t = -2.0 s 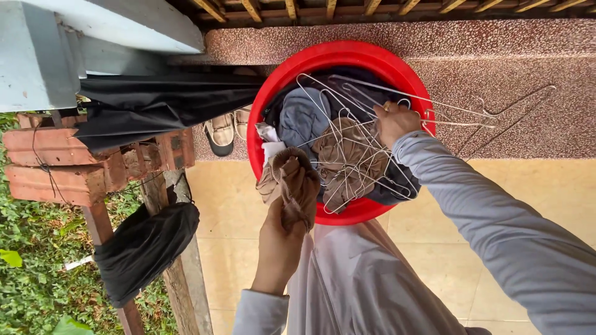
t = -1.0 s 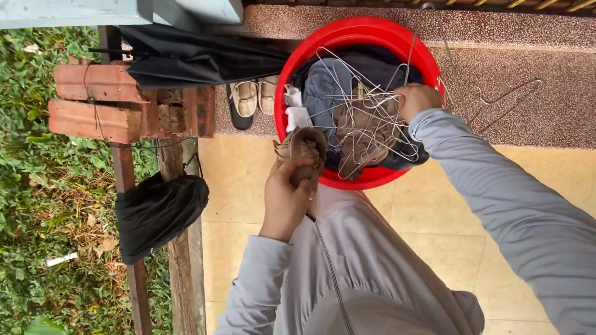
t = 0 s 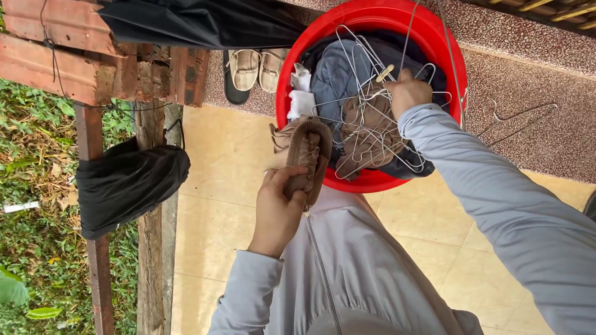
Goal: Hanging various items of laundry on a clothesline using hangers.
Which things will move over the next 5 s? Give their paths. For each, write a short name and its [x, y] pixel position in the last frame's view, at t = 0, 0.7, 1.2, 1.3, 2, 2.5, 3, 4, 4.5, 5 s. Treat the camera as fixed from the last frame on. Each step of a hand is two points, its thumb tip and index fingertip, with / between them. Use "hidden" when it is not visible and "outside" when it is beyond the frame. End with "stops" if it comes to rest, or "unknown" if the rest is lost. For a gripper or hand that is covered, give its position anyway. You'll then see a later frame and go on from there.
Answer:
brown shorts with red trim: [305, 158] [247, 184] outside outside outside outside outside outside outside outside
silver wire hanger: [424, 51] [240, 124] outside outside outside outside hidden hidden hidden outside
left hand: [298, 194]/[303, 172] [238, 215]/[247, 181] outside outside outside unknown
right hand: [390, 87]/[385, 85] [261, 157]/[239, 135] [67, 11]/outside outside outside outside unknown

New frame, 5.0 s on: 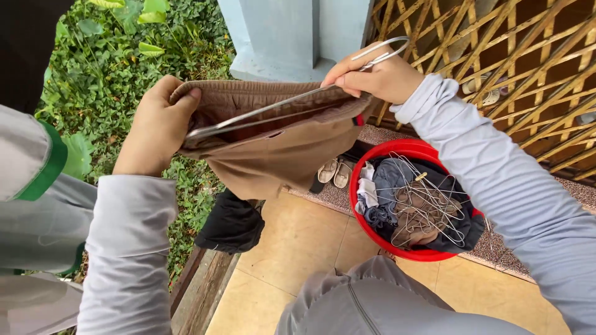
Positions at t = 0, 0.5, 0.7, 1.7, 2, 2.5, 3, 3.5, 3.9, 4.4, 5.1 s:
brown shorts with red trim: [275, 140] [323, 141] [346, 153] [324, 174] [324, 175] [314, 174] [251, 154] [141, 310] [216, 134] [170, 158] outside
silver wire hanger: [307, 97] [337, 113] [332, 129] [314, 194] [314, 192] [303, 188] [236, 156] [173, 170] [64, 194] [60, 210] outside
blue-grey underwear: [377, 217] [377, 217] [377, 217] [377, 217] [369, 206] [365, 184] [321, 112] [124, 190] [108, 222] [69, 265] hidden
left hand: [198, 92]/[197, 98] [296, 167]/[286, 173] [323, 130]/[316, 115] [317, 196]/[315, 199] [318, 196]/[317, 199] [308, 193]/[307, 194] [235, 161]/[239, 167] [166, 179]/[167, 171] [95, 176]/[99, 177] outside/[0, 254] outside
right hand: [341, 80]/[327, 81] [338, 92]/[333, 91] [334, 126]/[337, 120] [372, 226]/[370, 224] [357, 230]/[354, 222] [384, 192]/[385, 184] [324, 123]/[307, 118] [102, 157]/[80, 166] [84, 120]/[92, 137] [177, 81]/[154, 108] outside

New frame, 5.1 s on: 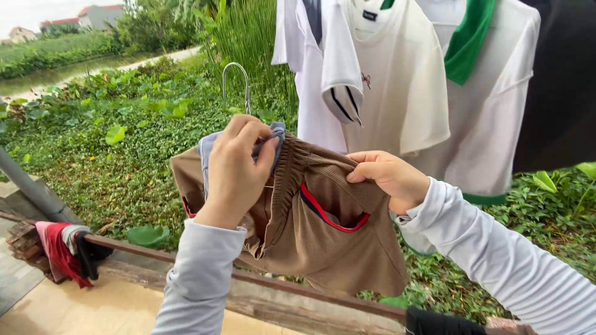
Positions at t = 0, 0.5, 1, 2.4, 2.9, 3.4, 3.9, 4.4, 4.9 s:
brown shorts with red trim: [307, 214] [278, 65] [281, 88] hidden hidden hidden hidden hidden hidden
silver wire hanger: [251, 140] outside outside hidden hidden hidden hidden hidden hidden
blue-grey underwear: [228, 154] outside [252, 25] hidden hidden hidden hidden hidden hidden
left hand: [273, 142]/[266, 138] [255, 109]/[256, 97] [312, 167]/[317, 165] outside outside outside outside outside unknown
right hand: [350, 177]/[329, 169] outside/[305, 3] [291, 84]/[292, 52] outside outside outside unknown

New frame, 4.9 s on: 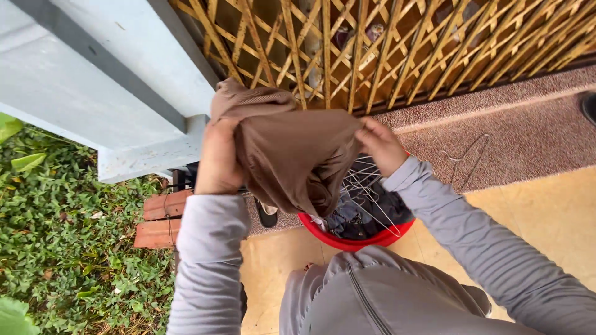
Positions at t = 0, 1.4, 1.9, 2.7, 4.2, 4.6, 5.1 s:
plain brown garment: [293, 149] [309, 109] [292, 132] [296, 139] [270, 135] [219, 158] [169, 276]
left hand: [248, 111]/[260, 98] [249, 101]/[239, 86] [265, 110]/[254, 94] [251, 84]/[261, 77] [180, 155]/[175, 150] [107, 210]/[113, 195] [109, 315]/[92, 327]
right hand: [357, 131]/[347, 127] [237, 34]/[232, 44] [276, 62]/[269, 66] [278, 97]/[266, 78] [226, 55]/[215, 56] [161, 134]/[161, 140] [87, 281]/[81, 285]

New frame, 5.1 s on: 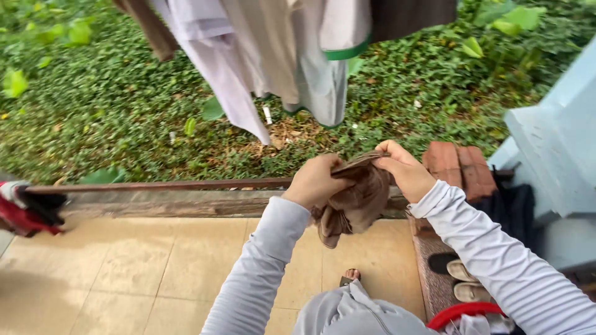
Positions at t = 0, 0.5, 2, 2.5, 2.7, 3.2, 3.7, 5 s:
plain brown garment: [354, 195] [373, 201] [202, 174] [229, 172] [239, 175] [246, 203] [250, 207] [310, 187]
left hand: [349, 184]/[342, 170] [341, 158]/[334, 159] [200, 179]/[185, 172] [184, 225]/[191, 219] [192, 208]/[206, 199] [209, 134]/[220, 128] [180, 175]/[193, 182] [306, 162]/[305, 173]
right hand: [377, 161]/[374, 157] [359, 129]/[350, 130] [180, 77]/[178, 96] [231, 33]/[229, 46] [250, 42]/[244, 48] [269, 211]/[259, 212] [246, 167]/[236, 170] [319, 183]/[315, 153]

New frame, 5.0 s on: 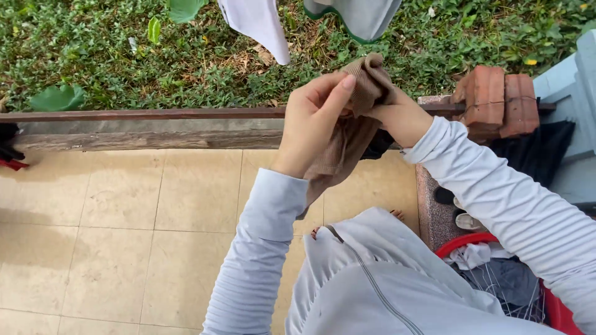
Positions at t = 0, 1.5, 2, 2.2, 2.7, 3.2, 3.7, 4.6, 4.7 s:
plain brown garment: [349, 121] [426, 294] [397, 296] [385, 301] outside outside [446, 334] [424, 327] [419, 326]
tangled bunch of wire hangers: [498, 293] [498, 293] [498, 293] [498, 293] [498, 293] [498, 293] outside outside outside
left hand: [348, 89]/[343, 103] [438, 254]/[419, 253] [411, 302]/[424, 298] [420, 302]/[421, 305] [437, 311]/[440, 318] [437, 322]/[437, 326] [438, 320]/[432, 325] [418, 316]/[414, 320] [415, 315]/[412, 319]
right hand: [360, 116]/[354, 74] [464, 323]/[472, 308] [424, 310]/[434, 297] [375, 317]/[384, 313] outside outside outside outside outside

